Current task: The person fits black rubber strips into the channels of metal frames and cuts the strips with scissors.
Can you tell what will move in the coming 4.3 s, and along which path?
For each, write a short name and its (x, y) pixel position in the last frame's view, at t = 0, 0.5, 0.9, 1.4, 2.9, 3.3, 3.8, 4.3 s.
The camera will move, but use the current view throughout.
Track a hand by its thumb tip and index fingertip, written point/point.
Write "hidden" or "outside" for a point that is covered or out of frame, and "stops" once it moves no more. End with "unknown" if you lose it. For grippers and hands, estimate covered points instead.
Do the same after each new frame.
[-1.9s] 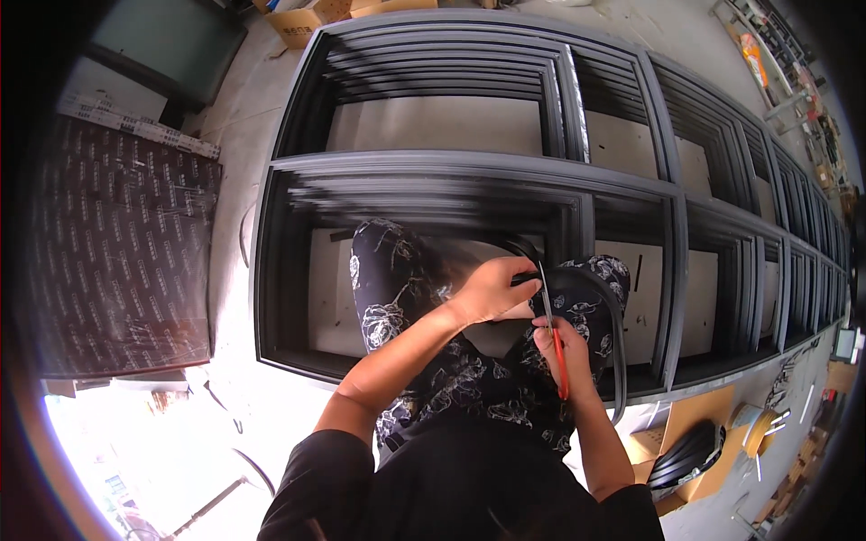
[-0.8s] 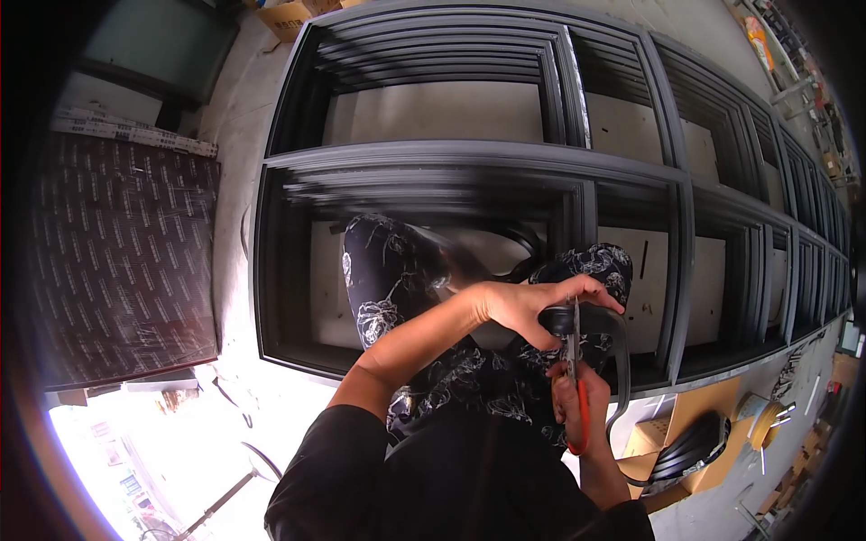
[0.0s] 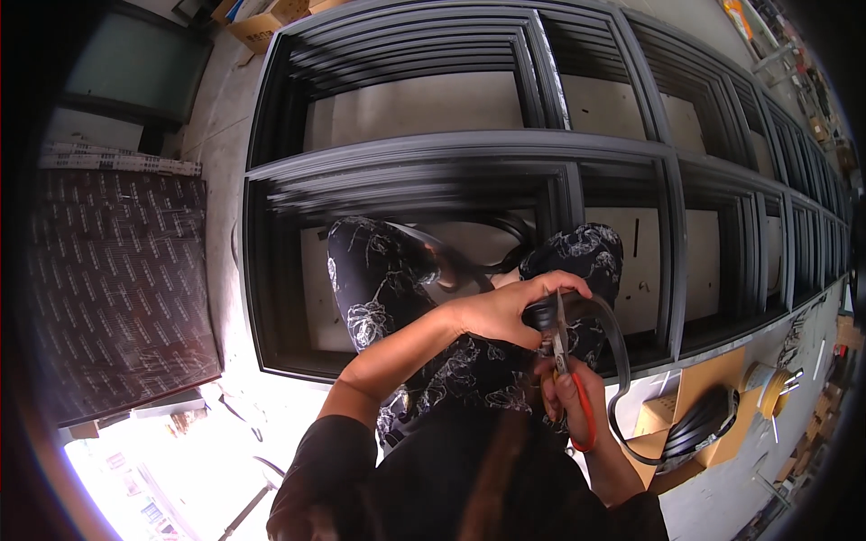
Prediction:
orange and yellow scissors: (566, 368) (574, 370) (609, 301) (609, 322) (620, 289) (665, 400) (742, 330) (590, 305)
black rubber strip bundle: (543, 314) (536, 305) (555, 303) (574, 266) (369, 36) (317, 266) (372, 235) (381, 308)
left hand: (537, 340)/(587, 297) (548, 326)/(564, 298) (576, 327)/(586, 303) (606, 313)/(613, 249) unknown
right hand: (563, 375)/(542, 371) (553, 393)/(557, 389) (589, 312)/(586, 291) (585, 304)/(602, 293) (587, 353)/(562, 305) (641, 469)/(609, 395) (713, 406)/(727, 319) (586, 368)/(574, 304)

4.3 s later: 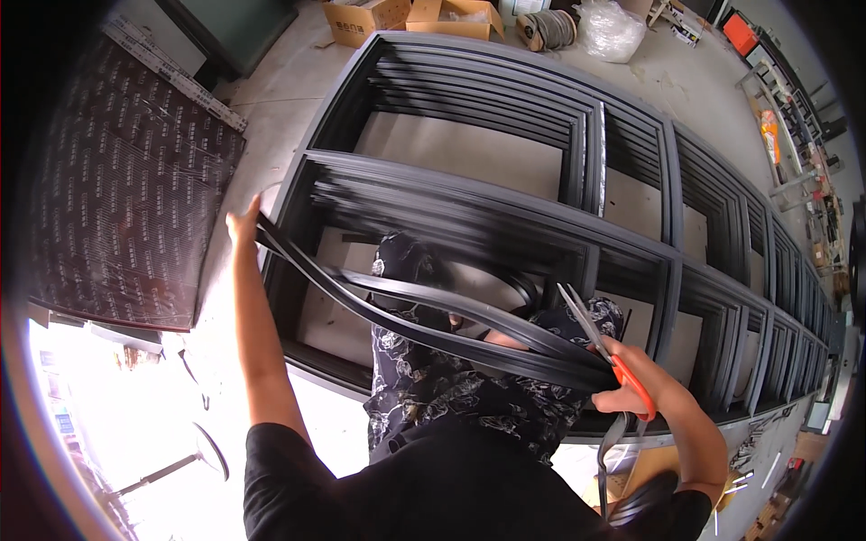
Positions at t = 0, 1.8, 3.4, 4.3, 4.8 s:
orange and yellow scissors: (609, 356) (538, 294) (632, 352) (530, 372) (496, 375)
black rubber strip bundle: (426, 318) (436, 290) (533, 244) (459, 319) (456, 333)
left hand: (261, 197)/(244, 201) (359, 312)/(351, 266) (521, 273)/(505, 246) (442, 339)/(426, 322) (445, 349)/(427, 335)
right hand: (598, 403)/(595, 354) (517, 324)/(523, 308) (652, 338)/(616, 346) (534, 364)/(514, 379) (496, 364)/(475, 383)

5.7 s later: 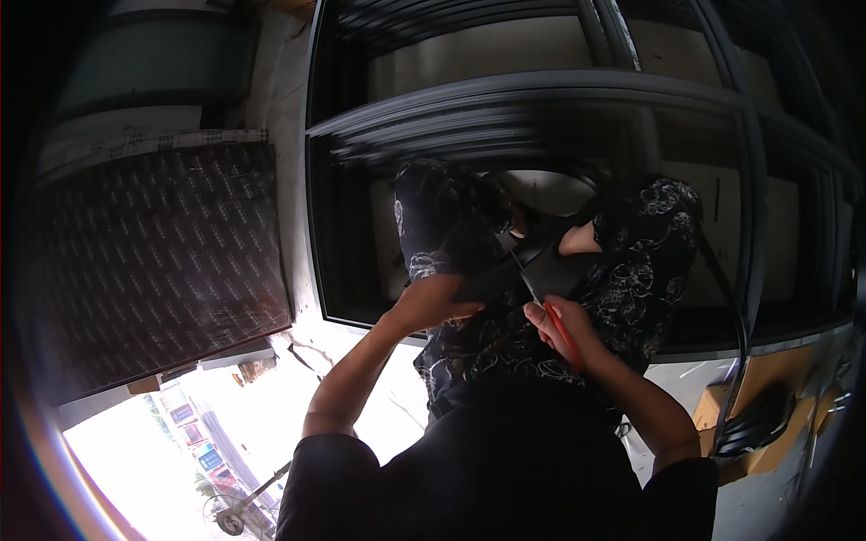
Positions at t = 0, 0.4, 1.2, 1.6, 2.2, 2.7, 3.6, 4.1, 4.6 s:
orange and yellow scissors: (543, 307) (546, 311) (560, 295) (629, 228) (621, 175) (819, 209) (690, 167) (741, 219) (704, 218)
black rubber strip bundle: (487, 280) (485, 283) (408, 226) (303, 77) (588, 46) (671, 204) (540, 150) (574, 145) (701, 153)
black rubber strip bundle: hidden hidden (730, 250) (730, 250) (730, 250) (730, 250) (730, 250) (730, 250) (671, 175)
left hand: (479, 309)/(462, 297) (479, 308)/(464, 298) (417, 239)/(402, 227) (248, 26)/(273, 46) unknown
right hand: (526, 304)/(539, 329) (528, 313)/(552, 331) (550, 296)/(553, 313) (612, 229)/(606, 217) (557, 166)/(583, 136) (828, 143)/(809, 153) (688, 136)/(679, 143) (738, 206)/(735, 197) (704, 218)/(711, 204)

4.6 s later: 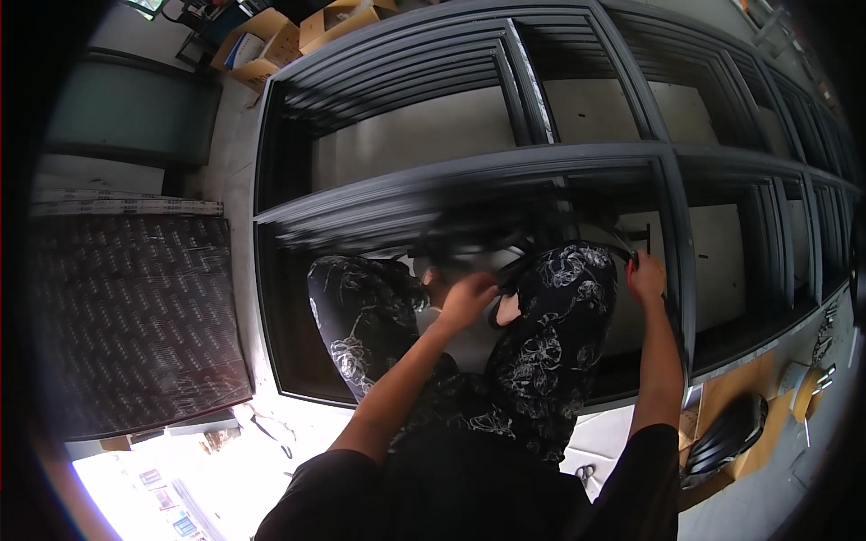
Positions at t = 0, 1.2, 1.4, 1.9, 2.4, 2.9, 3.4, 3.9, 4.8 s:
orange and yellow scissors: (632, 266) (673, 424) (681, 410) (698, 429) (690, 433) (676, 397) (681, 390) (681, 385) (539, 339)
black rubber strip bundle: (575, 245) (694, 333) (683, 340) (690, 357) (717, 322) (704, 288) (722, 298) (724, 302) (466, 373)
left hand: (495, 289)/(491, 281) (652, 232)/(646, 232) (643, 264)/(622, 270) (639, 272)/(620, 279) (663, 227)/(663, 237) (668, 207)/(659, 209) (669, 203)/(662, 206) (670, 203)/(663, 207) (500, 360)/(512, 332)
right hand: (632, 266)/(639, 252) (666, 413)/(666, 412) (673, 403)/(671, 399) (689, 433)/(682, 422) (682, 425)/(680, 421) (665, 392)/(673, 386) (674, 385)/(688, 384) (673, 382)/(685, 383) (520, 375)/(530, 331)

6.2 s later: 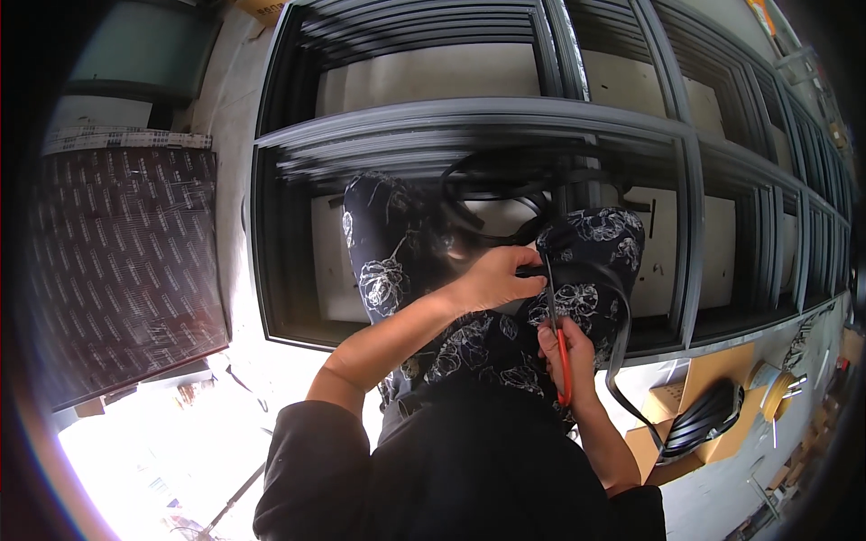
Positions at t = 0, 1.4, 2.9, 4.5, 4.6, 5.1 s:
orange and yellow scissors: (558, 335) (585, 389) (596, 306) (553, 284) (550, 286) (559, 291)
black rubber strip bundle: (534, 272) (548, 278) (555, 252) (395, 184) (389, 204) (412, 253)
left hand: (542, 282)/(540, 277) (548, 307)/(571, 286) (586, 273)/(609, 244) (266, 22)/(289, 6) (255, 56)/(275, 40) (269, 158)/(271, 158)
right hand: (541, 328)/(541, 328) (560, 388)/(572, 382) (558, 297)/(583, 284) (530, 325)/(516, 276) (531, 327)/(514, 277) (551, 320)/(543, 310)

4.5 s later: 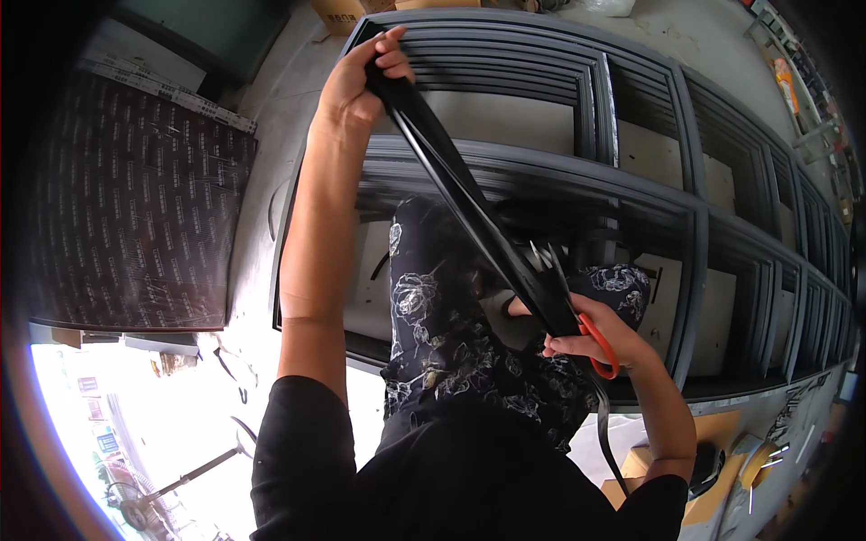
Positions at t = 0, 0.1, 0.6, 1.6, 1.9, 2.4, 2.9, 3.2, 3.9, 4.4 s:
orange and yellow scissors: (574, 314) (570, 316) (576, 323) (661, 295) (555, 387) (542, 365) (537, 359) (537, 355) (547, 350) (656, 314)
black rubber strip bundle: (467, 203) (455, 219) (451, 272) (527, 315) (530, 295) (541, 286) (545, 288) (531, 299) (538, 296) (630, 236)
left hand: (384, 32)/(406, 26) (361, 59)/(381, 51) (328, 156)/(330, 157) (521, 331)/(521, 305) (528, 301)/(509, 307) (537, 286)/(517, 302) (535, 287)/(515, 305) (523, 303)/(501, 315) (531, 304)/(506, 308) (598, 270)/(611, 238)
right hand: (551, 344)/(542, 305) (551, 347)/(539, 306) (567, 345)/(559, 339) (643, 294)/(629, 286) (552, 385)/(534, 392) (537, 357)/(519, 355) (532, 347)/(513, 354) (526, 346)/(521, 342) (537, 341)/(525, 349) (626, 322)/(628, 299)

